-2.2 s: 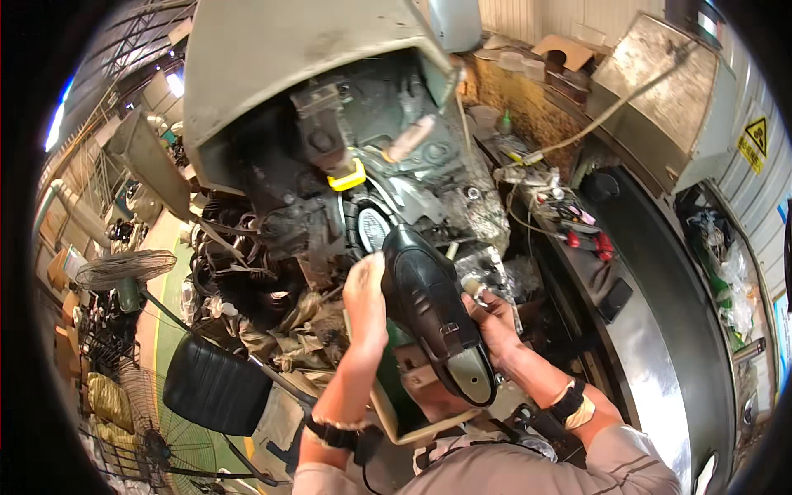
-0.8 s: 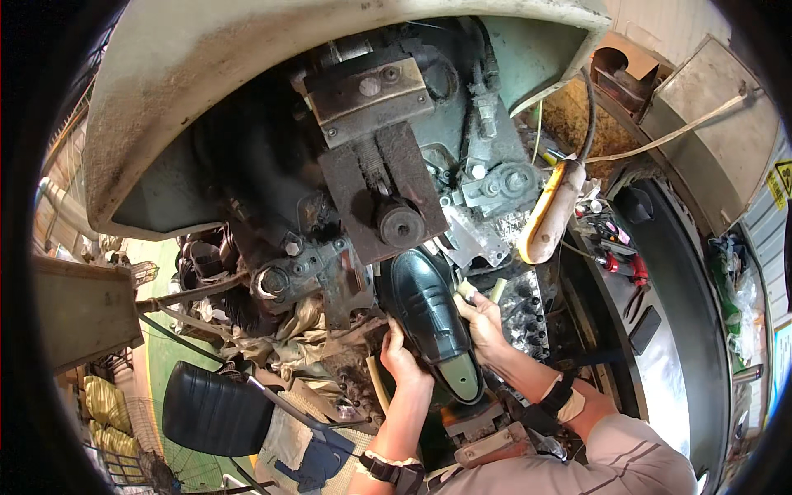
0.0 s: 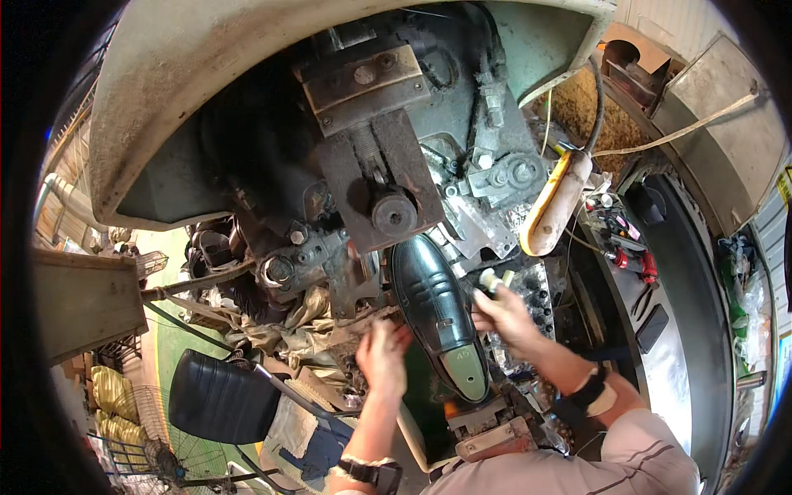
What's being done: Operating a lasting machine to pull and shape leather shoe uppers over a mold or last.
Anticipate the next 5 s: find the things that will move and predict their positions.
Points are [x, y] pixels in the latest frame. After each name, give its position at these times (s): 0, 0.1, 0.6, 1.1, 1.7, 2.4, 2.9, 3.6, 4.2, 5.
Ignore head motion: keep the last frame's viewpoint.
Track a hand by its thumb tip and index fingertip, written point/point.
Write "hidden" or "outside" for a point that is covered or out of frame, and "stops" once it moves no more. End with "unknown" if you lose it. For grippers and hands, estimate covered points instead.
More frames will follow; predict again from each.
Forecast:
black leather loafer on green last: [439, 317] [439, 317] [439, 317] [439, 306] [439, 310] [448, 331] stops
left hand: [375, 323]/[386, 323] [339, 358]/[347, 358] [380, 425]/[374, 421] [406, 318]/[434, 305] [408, 317]/[431, 304] [479, 343]/[405, 322] [469, 349]/[399, 328] [455, 321]/[424, 313] [452, 317]/[415, 312] [467, 324]/[405, 313]
right hand: [477, 294]/[475, 285] [516, 302]/[518, 285] [546, 313]/[561, 298] [474, 296]/[437, 314] [474, 299]/[437, 312] [511, 356]/[513, 343] [506, 358]/[506, 345] [513, 350]/[518, 347] stops

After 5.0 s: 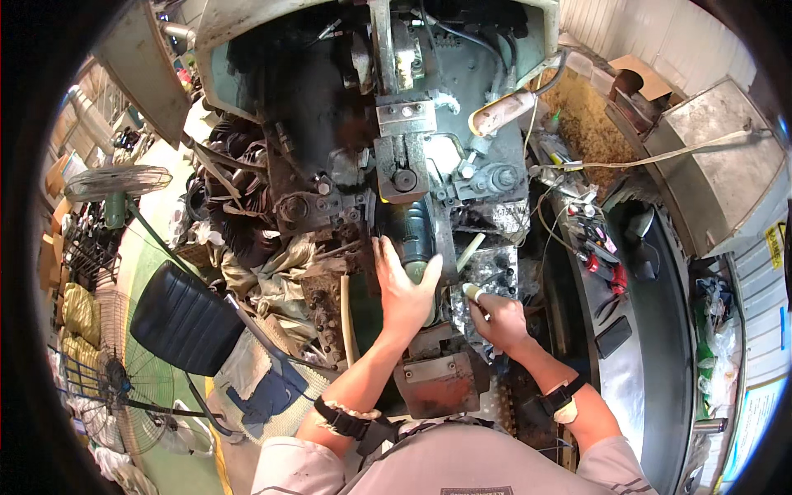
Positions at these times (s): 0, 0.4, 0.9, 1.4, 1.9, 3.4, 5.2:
black leather loafer on green last: [412, 245] [412, 245] [412, 245] [503, 371] [625, 443] outside outside
black leather loafer on green last: [642, 257] [642, 257] [642, 257] [642, 257] [642, 257] [648, 421] [614, 426]
left hand: [430, 258]/[379, 239] [365, 305]/[361, 292] [363, 299]/[364, 285] [513, 339]/[509, 304] [609, 393]/[602, 387] [651, 280]/[663, 267] [640, 403]/[635, 399]
right hand: [474, 306]/[474, 298] [427, 307]/[463, 256] [403, 297]/[459, 231] [491, 431]/[540, 392] [629, 464]/[627, 455] [632, 433]/[625, 431] [585, 451]/[607, 456]

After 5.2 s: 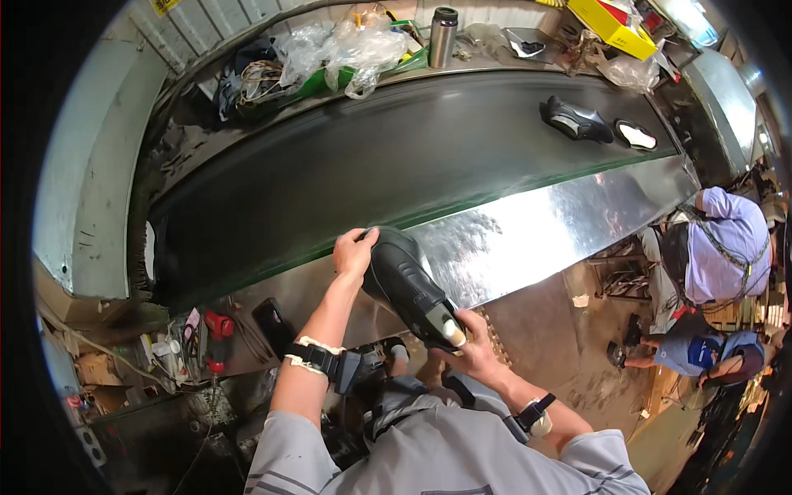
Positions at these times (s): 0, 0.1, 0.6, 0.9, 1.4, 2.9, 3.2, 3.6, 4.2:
black leather loafer on green last: [410, 287] [415, 285] [428, 306] [411, 319] [330, 438] outside outside outside outside
left hand: [378, 231]/[374, 235] [379, 226]/[372, 230] [401, 255]/[373, 257] [373, 271]/[359, 277] [249, 460]/[247, 455] outside outside stops
right hand: [439, 352]/[450, 326] [434, 344]/[457, 299] [458, 350]/[463, 307] [453, 340]/[449, 298] [316, 443]/[304, 426] outside outside stops

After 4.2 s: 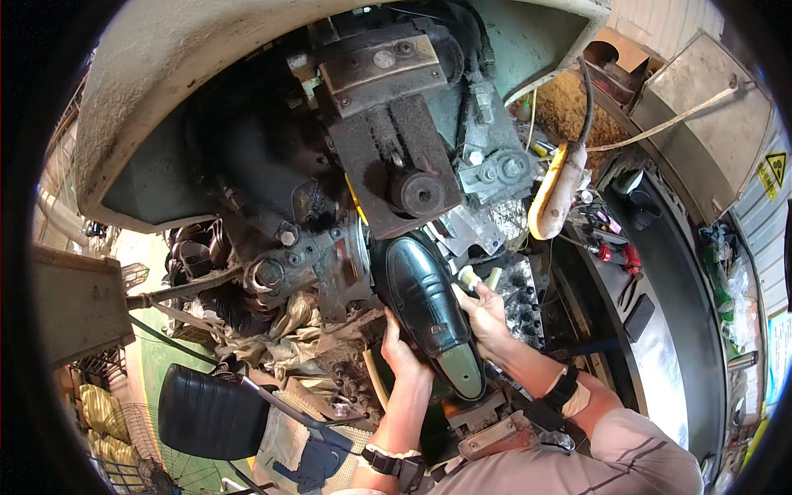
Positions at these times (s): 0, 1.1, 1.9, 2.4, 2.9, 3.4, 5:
left hand: [385, 310]/[406, 297] [380, 307]/[396, 301] [390, 421]/[386, 419] [360, 416]/[354, 412] [374, 375]/[371, 366] [571, 356]/[568, 343] [677, 271]/[671, 268]
right hand: [454, 286]/[458, 276] [454, 276]/[451, 271] [550, 293]/[545, 293] [560, 305]/[553, 302] [611, 368]/[608, 362] [631, 406]/[631, 398] [673, 377]/[667, 382]

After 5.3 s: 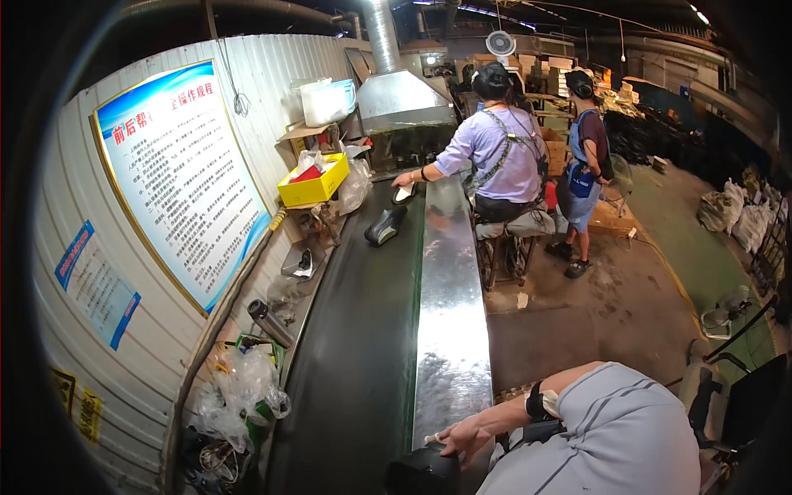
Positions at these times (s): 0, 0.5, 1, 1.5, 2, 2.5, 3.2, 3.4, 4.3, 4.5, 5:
black leather loafer on green last: [423, 474] [428, 406] [426, 400] [450, 434] [428, 470] [477, 437] [503, 465] outside hidden hidden hidden
left hand: outside outside [472, 452]/[465, 436] [377, 454]/[396, 446] [384, 468]/[374, 476] [429, 441]/[412, 463] outside outside unknown
right hand: [440, 454]/[430, 448] [452, 384]/[445, 380] [454, 375]/[444, 376] [514, 432]/[494, 432] [494, 445]/[472, 427] [522, 420]/[493, 413] [482, 456]/[470, 456] outside unknown

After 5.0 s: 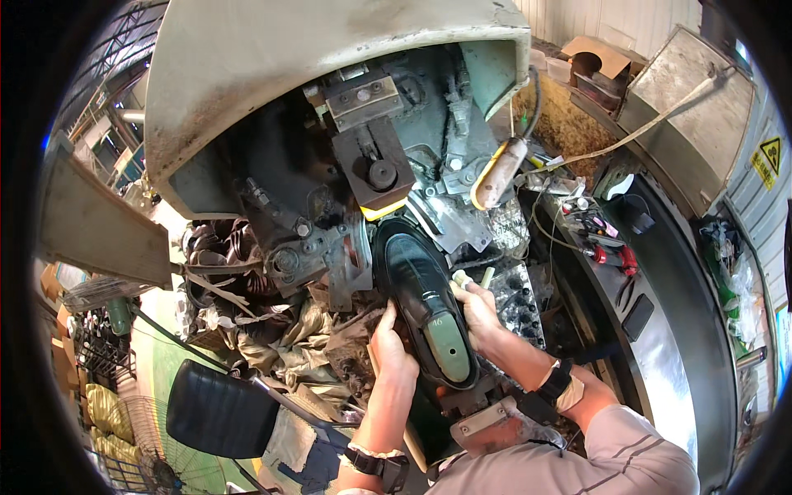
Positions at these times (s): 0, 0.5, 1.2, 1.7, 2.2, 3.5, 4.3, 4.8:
black leather loafer on green last: hidden hidden hidden hidden hidden [358, 444] [677, 376] [704, 441]
left hand: [390, 299]/[405, 297] [395, 306]/[406, 302] [394, 301]/[407, 297] [344, 393]/[342, 391] [352, 380]/[351, 376] [257, 425]/[266, 398] [637, 310]/[630, 316] [607, 370]/[595, 366]
right hand: [452, 282]/[448, 277] [450, 286]/[448, 277] [455, 281]/[450, 274] [529, 307]/[532, 305] [531, 292]/[542, 277] [470, 471]/[445, 437] [663, 408]/[685, 371] [697, 448]/[703, 439]

